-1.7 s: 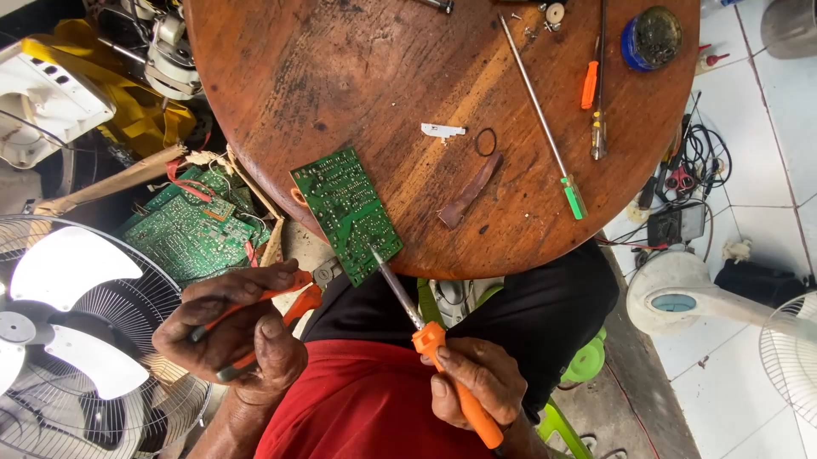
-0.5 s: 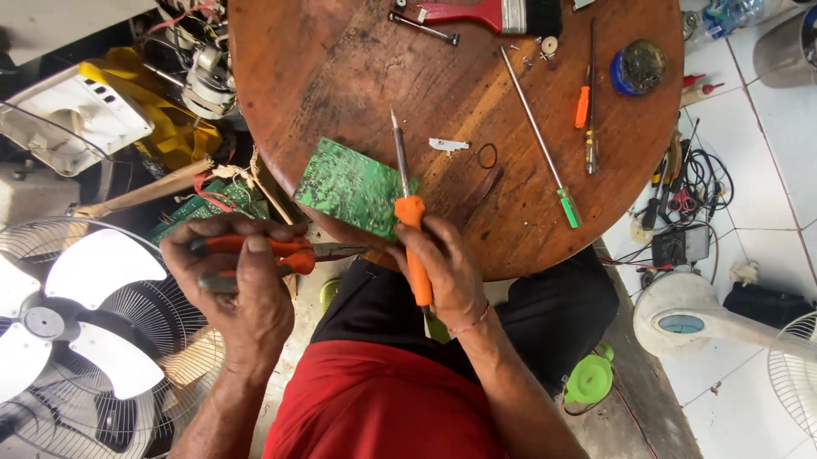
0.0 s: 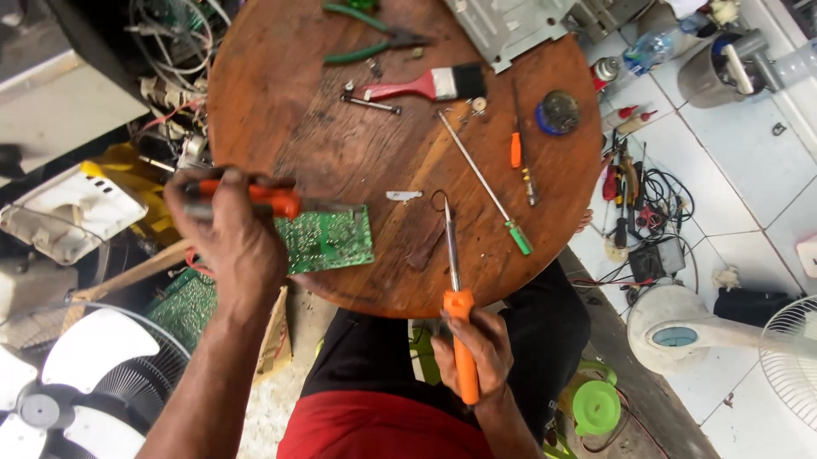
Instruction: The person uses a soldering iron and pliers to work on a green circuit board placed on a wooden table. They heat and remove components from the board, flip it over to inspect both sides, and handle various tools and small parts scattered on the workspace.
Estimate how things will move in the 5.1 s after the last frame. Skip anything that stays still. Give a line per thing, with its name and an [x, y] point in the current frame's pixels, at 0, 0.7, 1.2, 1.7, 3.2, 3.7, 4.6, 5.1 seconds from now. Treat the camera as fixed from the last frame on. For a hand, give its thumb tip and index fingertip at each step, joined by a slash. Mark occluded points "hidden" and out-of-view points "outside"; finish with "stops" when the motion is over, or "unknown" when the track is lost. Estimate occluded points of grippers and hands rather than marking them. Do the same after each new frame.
green and tan circuit board: [322, 238] [322, 238] [322, 238] [322, 238] [317, 249] [305, 242] [293, 233] [327, 231]
orange-handled soldering iron: [458, 301] [498, 317] [477, 328] [477, 348] [466, 361] [460, 353] [455, 353] [454, 357]
orange-handled long-nose pliers: [272, 201] [289, 92] [257, 139] [267, 153] stops
left hand: [232, 174]/[211, 173] [262, 57]/[250, 41] [220, 133]/[203, 131] [308, 277]/[295, 208] [273, 247]/[294, 240] [257, 231]/[289, 252] [260, 240]/[262, 246] [298, 247]/[287, 237]
right hand: [440, 339]/[455, 320] [479, 354]/[495, 338] [463, 366]/[477, 347] [461, 387]/[476, 369] [454, 396]/[466, 379] [448, 391]/[460, 371] [443, 391]/[454, 371] [442, 396]/[453, 375]

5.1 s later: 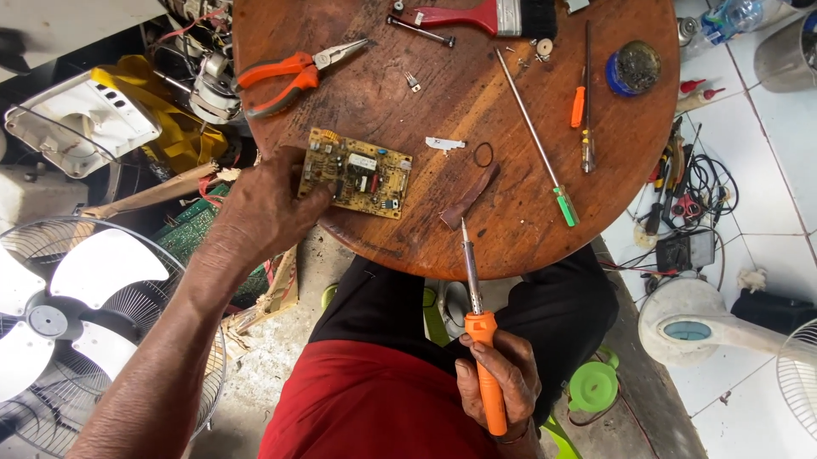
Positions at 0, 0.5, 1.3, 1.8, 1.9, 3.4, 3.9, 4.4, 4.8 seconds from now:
orange-handled soldering iron: [480, 325] [479, 324] [474, 316] [473, 315] [471, 314] [456, 221] [405, 194] stops
orange-handled long-nose pliers: [300, 70] [300, 70] [300, 70] [300, 70] [300, 70] [306, 278] [318, 264] stops
left hand: [325, 186]/[313, 174] [396, 222]/[359, 179] [373, 210]/[376, 184] [375, 214]/[375, 196] [375, 212]/[374, 199] [314, 301]/[298, 301] [335, 294]/[314, 284] stops
right hand: [462, 363]/[477, 344] [460, 361]/[475, 343] [457, 355]/[473, 335] [455, 353]/[471, 333] [454, 353]/[471, 333] [421, 263]/[431, 249] [404, 238]/[394, 223] stops

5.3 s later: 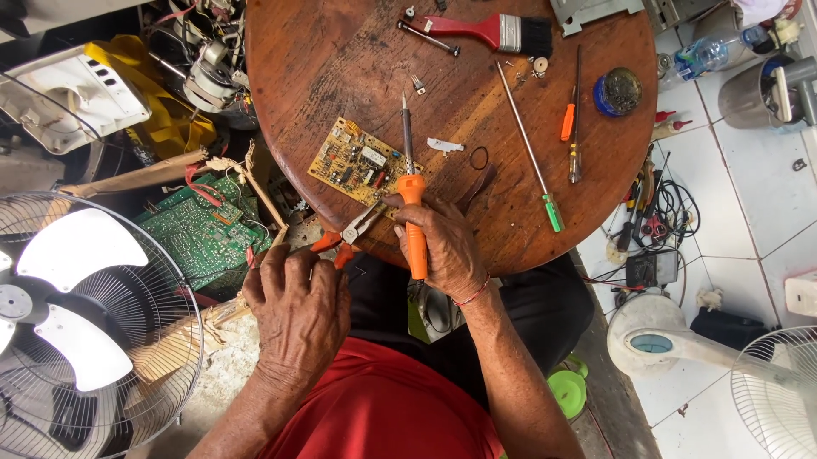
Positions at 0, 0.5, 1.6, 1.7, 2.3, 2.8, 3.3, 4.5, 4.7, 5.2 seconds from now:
green and tan circuit board: [364, 166] [366, 167] [370, 168] [370, 167] [372, 150] [390, 159] [375, 180] [374, 195] stops
orange-handled soldering iron: [411, 186] [412, 186] [414, 186] [414, 186] [471, 188] [496, 258] [425, 303] [400, 310] [395, 309] [392, 310]
orange-handled long-nose pliers: [336, 249] [350, 253] [350, 253] [350, 252] [330, 239] [344, 251] [343, 269] [334, 280] [338, 282] [344, 283]
left hand: [339, 278]/[326, 268] [364, 294]/[348, 262] [355, 293]/[333, 236] [355, 290]/[334, 231] [344, 258]/[324, 211] [342, 261]/[366, 271] [336, 281]/[361, 280] [334, 289]/[357, 309] [337, 291]/[362, 307] [343, 293]/[366, 298]
right hand: [396, 231]/[394, 214] [395, 233]/[396, 212] [392, 226]/[392, 209] [390, 227]/[393, 209] [431, 223]/[442, 212] [458, 316]/[482, 287] [415, 352]/[426, 318] [396, 346]/[404, 321] [391, 344]/[397, 320] [387, 344]/[393, 320]

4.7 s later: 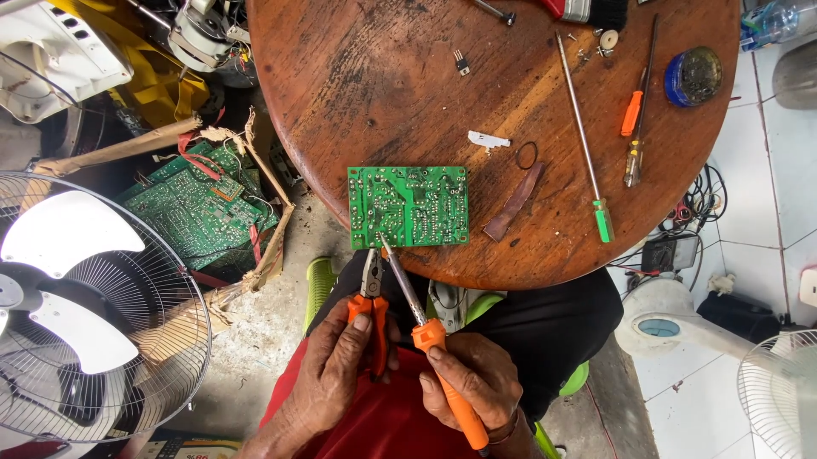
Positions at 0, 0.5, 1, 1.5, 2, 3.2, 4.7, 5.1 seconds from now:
right hand: [424, 375]/[433, 351] [420, 376]/[429, 351] [420, 377]/[427, 352] [419, 375]/[423, 354] [416, 373]/[415, 357] [442, 378]/[445, 352] [424, 379]/[428, 355] [424, 379]/[428, 355]

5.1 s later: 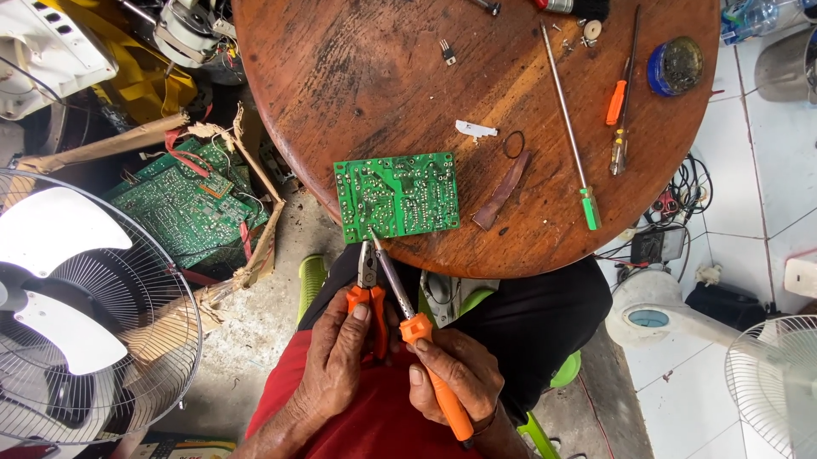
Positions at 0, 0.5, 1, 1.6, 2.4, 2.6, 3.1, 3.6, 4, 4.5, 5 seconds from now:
orange-handled long-nose pliers: [366, 298] [365, 298] [370, 302] [372, 302] [373, 302] [374, 302] [376, 303] [378, 303] [378, 304] stops
left hand: [366, 305]/[382, 319] [365, 307]/[381, 309] [371, 310]/[388, 317] [369, 310]/[384, 292] [370, 309]/[386, 296] [371, 308]/[389, 310] [376, 311]/[389, 313] [378, 310]/[391, 315] [378, 314]/[388, 324] [378, 313]/[398, 311] [380, 315]/[401, 316]
right hand: [414, 366]/[418, 342] [411, 368]/[415, 344] [427, 391]/[433, 356] [417, 375]/[419, 355] [414, 373]/[417, 351] [412, 375]/[414, 349] stops

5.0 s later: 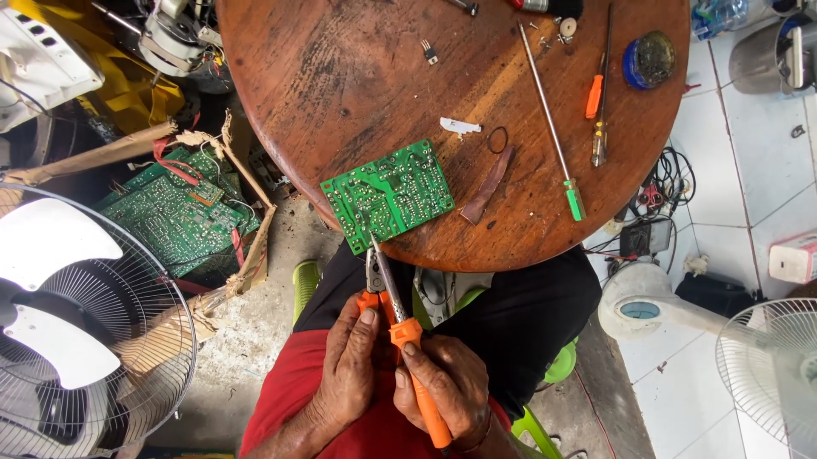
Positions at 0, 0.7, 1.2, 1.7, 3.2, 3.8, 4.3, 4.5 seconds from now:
green and tan circuit board: [387, 195] [387, 195] [386, 194] [388, 194] [397, 155] [417, 159] stops
orange-handled soldering iron: [406, 333] [414, 340] [408, 330] [413, 334] [498, 414] [468, 336] [443, 289] [437, 285]
orange-handled long-nose pliers: [374, 303] [375, 302] [375, 301] [376, 301] [357, 259] [382, 258] stops
left hand: [371, 311]/[391, 311] [372, 308]/[389, 313] [372, 308]/[391, 309] [372, 308]/[388, 312] [353, 258]/[374, 261] [373, 258]/[390, 271] [376, 262]/[392, 277] [380, 260]/[404, 288]
right hand: [399, 368]/[406, 345] [412, 380]/[415, 352] [401, 367]/[407, 343] [408, 372]/[414, 346] outside/[498, 428] [462, 384]/[470, 354] [441, 333]/[452, 303] [436, 330]/[446, 300]

